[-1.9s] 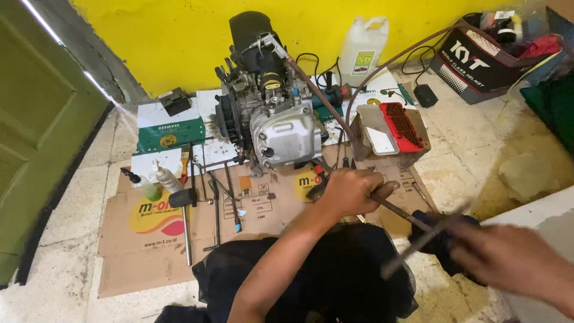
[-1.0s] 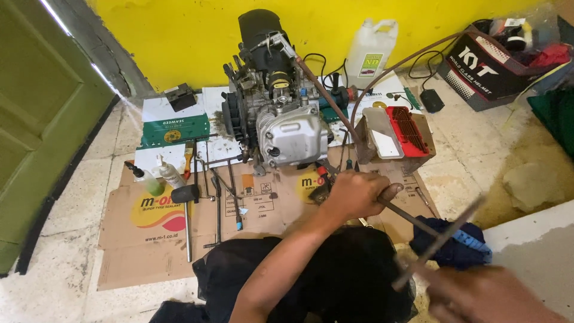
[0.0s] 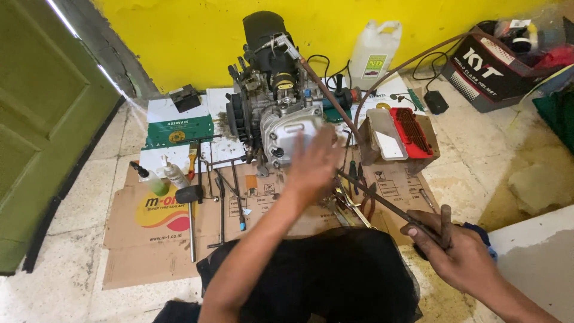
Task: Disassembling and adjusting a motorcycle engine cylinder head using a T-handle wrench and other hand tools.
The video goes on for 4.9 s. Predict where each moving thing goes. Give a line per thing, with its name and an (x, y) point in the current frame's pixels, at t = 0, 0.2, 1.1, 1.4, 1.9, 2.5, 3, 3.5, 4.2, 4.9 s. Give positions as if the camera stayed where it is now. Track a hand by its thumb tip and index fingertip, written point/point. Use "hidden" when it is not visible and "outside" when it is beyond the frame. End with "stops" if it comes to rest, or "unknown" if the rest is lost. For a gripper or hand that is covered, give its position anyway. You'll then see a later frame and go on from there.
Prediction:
T-handle wrench: (387, 204) (389, 208) (381, 189) (370, 187) (368, 187) hidden hidden (371, 188) hidden hidden
left hand: (323, 160)/(342, 134) (300, 158)/(307, 121) (297, 166)/(310, 118) (296, 161)/(308, 117) (296, 158)/(310, 115) (296, 157)/(308, 118) (296, 157)/(309, 118) (297, 159)/(308, 118) (300, 164)/(305, 117) (273, 140)/(281, 127)
right hand: (414, 236)/(413, 222) (414, 238)/(413, 228) (394, 212)/(386, 201) (381, 216)/(375, 206) (379, 217)/(373, 209) (319, 114)/(321, 120) (333, 149)/(332, 152) (316, 166)/(327, 169) (304, 163)/(316, 123) (309, 165)/(313, 118)

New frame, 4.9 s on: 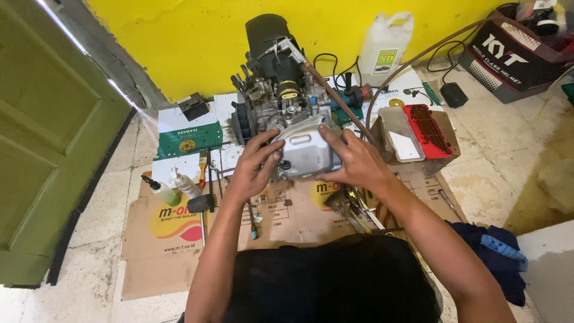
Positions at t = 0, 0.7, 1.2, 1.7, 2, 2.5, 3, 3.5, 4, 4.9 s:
left hand: (276, 154)/(284, 140) (282, 154)/(280, 144) (279, 158)/(274, 150) (284, 182)/(287, 176) (295, 189)/(289, 181) (258, 152)/(268, 144) (332, 163)/(336, 137) (333, 167)/(325, 122) (336, 164)/(320, 119) (337, 167)/(337, 139)
right hand: (317, 175)/(319, 126) (318, 176)/(319, 129) (317, 178)/(318, 129) (317, 179)/(319, 130) (317, 177)/(318, 129) (317, 176)/(320, 129) (322, 172)/(327, 146) (326, 160)/(328, 142) (327, 159)/(321, 150) (413, 130)/(411, 142)

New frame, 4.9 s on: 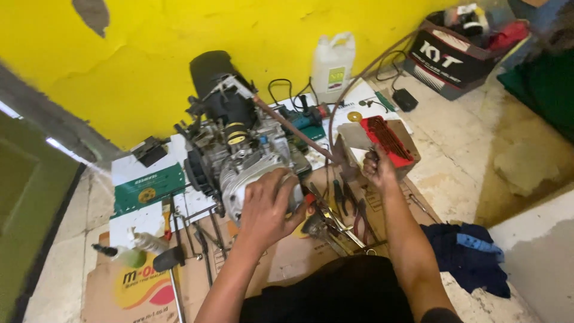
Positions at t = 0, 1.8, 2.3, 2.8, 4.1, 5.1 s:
silver cylinder head cover: (263, 187) (302, 232) (289, 258) (279, 277) (383, 199) (387, 197)
left hand: (304, 204)/(298, 178) (324, 262)/(271, 208) unknown
right hand: (376, 145)/(376, 157) (371, 146)/(373, 138) (328, 195)/(319, 178) (310, 240)/(291, 241) (403, 193)/(396, 196) (394, 216)/(397, 220)

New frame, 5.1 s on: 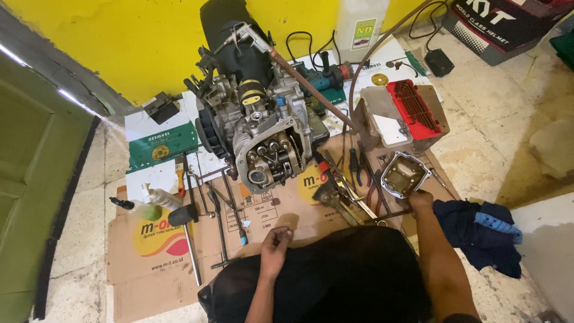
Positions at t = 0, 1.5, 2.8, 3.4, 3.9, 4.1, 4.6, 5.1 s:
small chrome L-shaped socket wrench: (201, 196) (200, 196) (209, 217) (292, 211) (293, 202) stops
left hand: (289, 234)/(290, 230) (215, 218)/(212, 222) (206, 241)/(215, 250) (276, 226)/(276, 230) (281, 217)/(276, 222) (281, 217)/(274, 219) (283, 221)/(271, 213) (302, 221)/(307, 208)
right hand: (409, 189)/(411, 194) (365, 211)/(371, 208) (359, 194)/(362, 187) (370, 211)/(370, 205) (405, 244)/(404, 243) (401, 246)/(401, 240) (384, 207)/(388, 205) (420, 180)/(401, 198)

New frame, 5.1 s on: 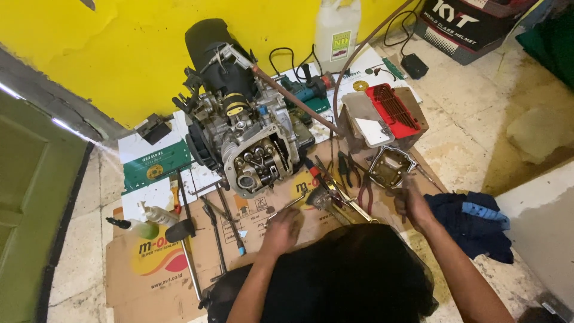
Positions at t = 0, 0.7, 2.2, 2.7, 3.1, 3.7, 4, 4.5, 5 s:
T-handle wrench: (370, 176) (367, 198) (351, 186) (347, 186) (347, 189) (340, 193) (330, 192) (315, 181) (307, 172)
small chrome L-shaped socket wrench: (288, 205) (278, 224) stops
left hand: (297, 225)/(301, 212) (363, 172)/(360, 159) (343, 154)/(343, 153) (333, 158)/(345, 152) (342, 158)/(342, 157) (359, 204)/(360, 194) (348, 232)/(393, 184) (351, 144)/(363, 184) (327, 161)/(340, 195)
right hand: (405, 174)/(391, 194) (392, 233)/(385, 232) (398, 226)/(365, 222) (399, 232)/(369, 227) (404, 234)/(368, 235) (376, 226)/(364, 245) (370, 227)/(354, 238) (374, 229)/(370, 253) (371, 235)/(376, 252)

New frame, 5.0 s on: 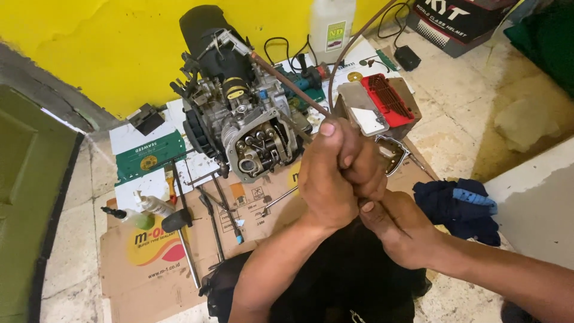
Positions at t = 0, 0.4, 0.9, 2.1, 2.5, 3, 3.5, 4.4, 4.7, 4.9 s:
T-handle wrench: (308, 139) (296, 135) (315, 150) (332, 165) (335, 163) (332, 162) (325, 158) (321, 154) (325, 155) (302, 141)
left hand: (328, 125)/(340, 159) (295, 143)/(320, 177) (275, 165)/(303, 191) (364, 173)/(356, 175) (383, 162)/(361, 179) (378, 164)/(363, 178) (369, 159)/(352, 174) (367, 153)/(342, 173) (362, 158)/(351, 174) (355, 161)/(354, 153)
right hand: (365, 207)/(369, 223) (359, 200)/(361, 223) (361, 197)/(369, 215) (384, 193)/(373, 99) (319, 275)/(299, 238) (407, 201)/(411, 191) (339, 295)/(345, 276) (359, 283)/(367, 262) (409, 171)/(418, 172) (345, 209)/(353, 196)

